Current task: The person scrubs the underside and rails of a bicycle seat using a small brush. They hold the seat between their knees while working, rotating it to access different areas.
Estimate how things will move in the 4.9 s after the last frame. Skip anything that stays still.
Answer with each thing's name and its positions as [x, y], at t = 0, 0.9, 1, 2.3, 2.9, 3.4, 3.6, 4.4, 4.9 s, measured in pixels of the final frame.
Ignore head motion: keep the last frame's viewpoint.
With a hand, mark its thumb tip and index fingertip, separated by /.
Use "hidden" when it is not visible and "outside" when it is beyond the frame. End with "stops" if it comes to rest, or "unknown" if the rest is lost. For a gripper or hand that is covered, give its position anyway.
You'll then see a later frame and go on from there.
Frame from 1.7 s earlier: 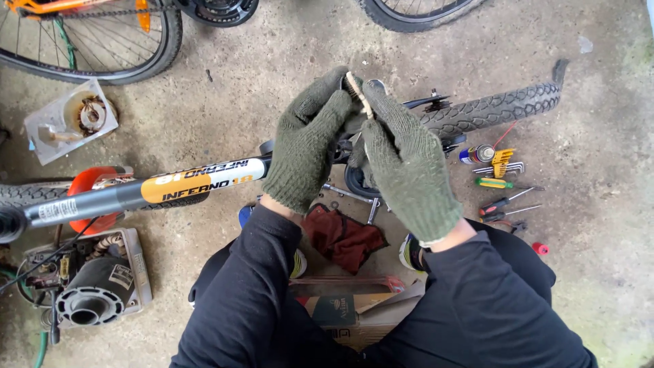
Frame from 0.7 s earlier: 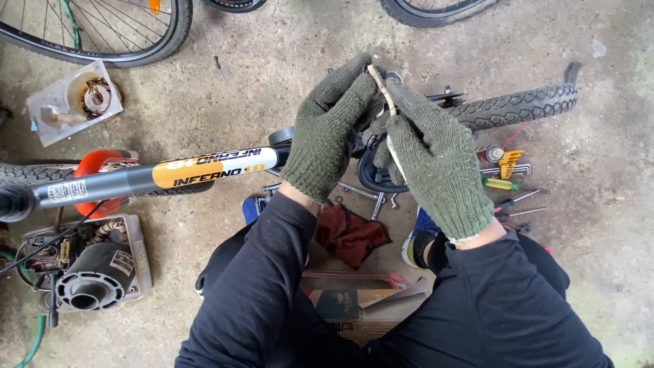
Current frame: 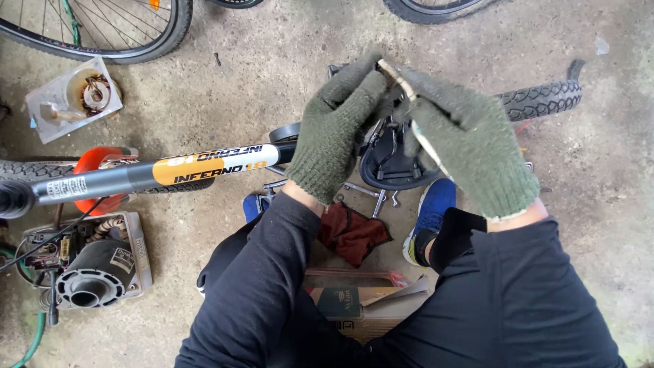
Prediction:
white and green toothbrush: [414, 118] [476, 92] [449, 109] [410, 99] [419, 99] [412, 99] [403, 107] [403, 108] [411, 104]
left hand: [374, 87]/[379, 57] [358, 74]/[359, 45] [375, 84]/[377, 53] [375, 80]/[380, 50] [374, 80]/[379, 51] [375, 85]/[379, 53] [363, 81]/[368, 54] [371, 78]/[373, 52] [376, 84]/[385, 56]
right hand: [419, 114]/[407, 79] [484, 78]/[482, 41] [451, 99]/[444, 55] [413, 118]/[403, 61] [427, 117]/[412, 67] [412, 117]/[412, 72] [406, 127]/[404, 78] [404, 127]/[403, 79] [407, 120]/[410, 69]

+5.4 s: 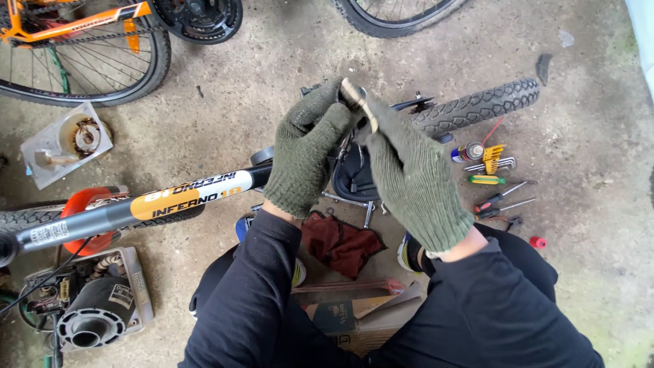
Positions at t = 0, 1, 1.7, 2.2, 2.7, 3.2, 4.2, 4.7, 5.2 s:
white and green toothbrush: [374, 127] [359, 135] [364, 133] [350, 136] [367, 130] [361, 135] [357, 133] [367, 142] [419, 140]
left hand: [341, 116]/[341, 86] [329, 108]/[328, 85] [335, 116]/[338, 87] [326, 109]/[325, 85] [327, 111]/[328, 88] [328, 109]/[330, 89] [331, 110]/[336, 92] [315, 96]/[311, 72] [334, 125]/[336, 112]
right hand: [378, 143]/[367, 99] [357, 151]/[357, 107] [363, 151]/[362, 108] [347, 151]/[341, 108] [368, 145]/[364, 106] [362, 153]/[358, 114] [354, 155]/[355, 109] [369, 155]/[357, 123] [396, 158]/[409, 145]

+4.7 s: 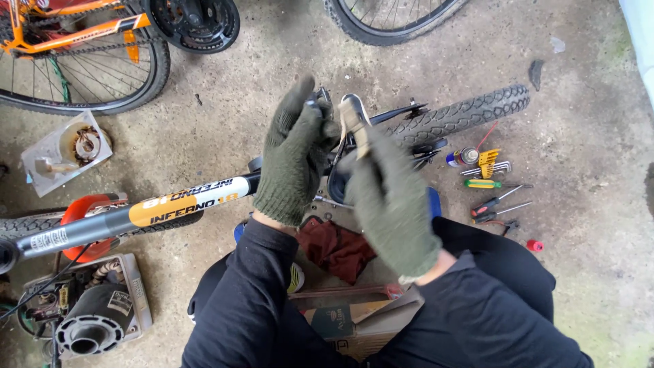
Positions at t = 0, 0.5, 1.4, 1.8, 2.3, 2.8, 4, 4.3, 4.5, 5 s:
white and green toothbrush: [362, 148] [416, 144] [409, 148] [401, 147] [400, 148] [397, 147] [395, 146] [390, 146] [392, 154] [398, 149]
black bicycle seat with white trim: [345, 158] [345, 158] [368, 163] [366, 158] stops
small metal seat clamp part: [313, 104] hidden hidden hidden hidden [348, 143] hidden hidden hidden hidden
left hand: [311, 103]/[307, 79] [331, 130]/[333, 118] [348, 144]/[348, 138] [346, 140]/[351, 128] [347, 152]/[356, 134] [352, 151]/[353, 123] [359, 147]/[359, 132] [366, 147]/[362, 128] [356, 146]/[351, 133] [357, 150]/[354, 127]
right hand: [364, 161]/[352, 129] [393, 162]/[406, 149] [380, 171]/[406, 163] [381, 153]/[398, 158] [375, 149]/[390, 154] [380, 157]/[393, 159] [377, 155]/[390, 149] [373, 157]/[385, 149] [371, 166]/[383, 148] [362, 172]/[393, 147]

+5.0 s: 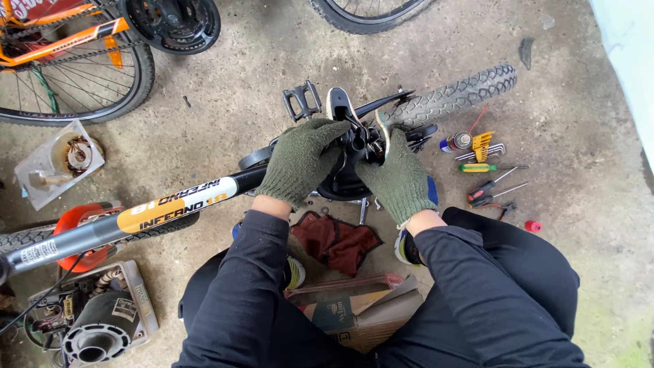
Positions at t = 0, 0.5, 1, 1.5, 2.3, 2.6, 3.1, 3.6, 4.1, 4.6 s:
white and green toothbrush: [386, 141] [395, 130] [405, 117] [398, 113] [386, 112] [389, 109] [385, 114] [371, 128] [408, 109] [384, 124]
black bicycle seat with white trim: [350, 149] [353, 138] [356, 121] [350, 111] [336, 108] [335, 107] [331, 110] [319, 130] [328, 144] [330, 158]
small metal seat clamp part: hidden [338, 123] [339, 116] [332, 111] [319, 107] [316, 105] [312, 109] hidden hidden hidden
left hand: [343, 144]/[339, 121] [341, 132]/[336, 107] [340, 127]/[337, 102] [333, 123]/[321, 92] [320, 133]/[314, 99] [316, 125]/[307, 91] [307, 125]/[304, 95] [287, 120]/[317, 113] [288, 134]/[308, 124] [296, 146]/[314, 135]
right hand: [351, 167]/[381, 139] [364, 145]/[384, 133] [374, 137]/[397, 87] [352, 112]/[378, 104] [359, 129]/[376, 81] [356, 129]/[375, 74] [354, 126]/[368, 80] [344, 147]/[352, 92] [361, 157]/[367, 87] [366, 161]/[368, 123]

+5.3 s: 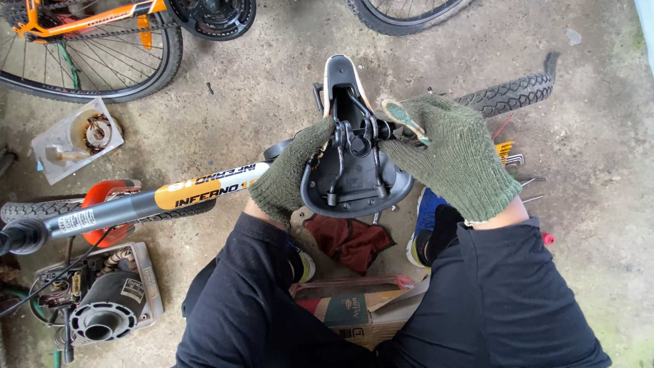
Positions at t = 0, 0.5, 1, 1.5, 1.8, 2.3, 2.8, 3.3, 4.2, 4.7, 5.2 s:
white and green toothbrush: [414, 127] [415, 134] [413, 136] [418, 131] [434, 124] [440, 124] [434, 124] [424, 131] [434, 118] [432, 118] [418, 122]
black bicycle seat with white trim: [355, 147] [354, 147] [353, 148] [355, 149] [356, 149] [359, 151] [360, 147] [356, 151] [360, 145] [358, 144] [359, 132]
left hand: [327, 129]/[358, 122] [325, 131]/[342, 124] [322, 130]/[341, 125] [324, 136]/[342, 123] [320, 142]/[339, 135] [326, 142]/[340, 136] [326, 141]/[341, 130] [324, 144]/[338, 133] [327, 150]/[346, 114] [328, 144]/[344, 125] [334, 138]/[345, 100]
right hand: [391, 149]/[397, 113] [393, 147]/[389, 113] [397, 147]/[388, 115] [391, 145]/[396, 116] [396, 142]/[405, 104] [394, 149]/[389, 115] [396, 142]/[394, 119] [392, 150]/[385, 125] [400, 134]/[393, 112] [392, 136]/[387, 115] [381, 136]/[401, 92]

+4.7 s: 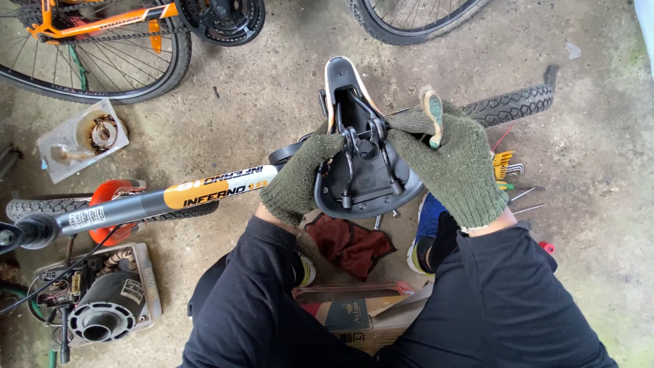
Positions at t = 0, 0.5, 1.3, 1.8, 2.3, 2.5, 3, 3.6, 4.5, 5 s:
white and green toothbrush: [436, 123] [422, 127] [383, 142] [379, 152] [385, 150] [382, 149] [377, 154] [385, 149] stops
black bicycle seat with white trim: [363, 147] [363, 135] [356, 130] [352, 131] [352, 131] [351, 131] [350, 134] [355, 134] [358, 134] [357, 129]
left hand: [333, 146]/[349, 129] [340, 140]/[351, 103] [344, 132]/[353, 108] [343, 135]/[348, 107] [335, 130]/[343, 102] [330, 131]/[342, 104] [329, 131]/[345, 115] [326, 119]/[346, 113] [333, 120]/[348, 109] [370, 138]/[354, 106]
right hand: [397, 140]/[392, 119] [386, 139]/[406, 97] [355, 162]/[390, 111] [355, 158]/[387, 104] [348, 163]/[384, 109] [346, 166]/[379, 110] [349, 166]/[381, 113] [354, 167]/[399, 104] [369, 155]/[391, 111] [374, 157]/[388, 105]

